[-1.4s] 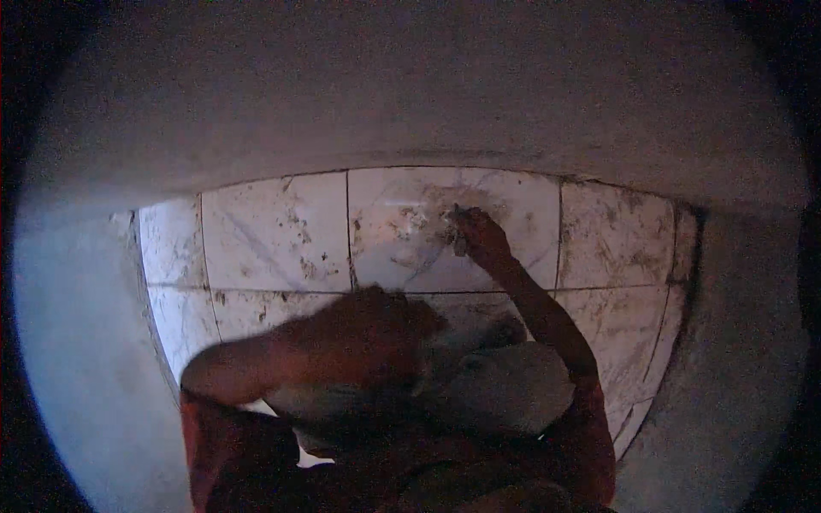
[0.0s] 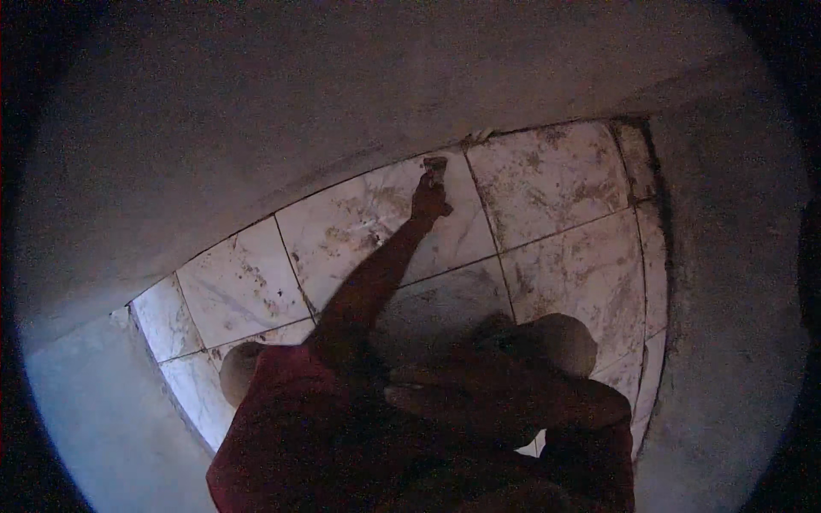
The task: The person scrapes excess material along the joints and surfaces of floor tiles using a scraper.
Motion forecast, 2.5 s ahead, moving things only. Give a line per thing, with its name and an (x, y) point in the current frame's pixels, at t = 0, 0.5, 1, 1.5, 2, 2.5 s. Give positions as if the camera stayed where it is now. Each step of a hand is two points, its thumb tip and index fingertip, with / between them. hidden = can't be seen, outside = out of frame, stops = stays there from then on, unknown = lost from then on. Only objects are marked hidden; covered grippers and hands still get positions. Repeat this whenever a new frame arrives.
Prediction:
small metal scraper: (435, 172) (433, 177) (451, 201) (458, 182) (460, 175) (432, 182)
left hand: (444, 206)/(444, 181) (437, 181)/(436, 175) (455, 205)/(449, 187) (450, 174)/(460, 172) (462, 177)/(464, 170) (414, 183)/(414, 177)
right hand: (447, 405)/(406, 389) (513, 426)/(479, 410) (515, 410)/(492, 392) (514, 440)/(485, 388) (511, 441)/(485, 391) (511, 448)/(506, 418)

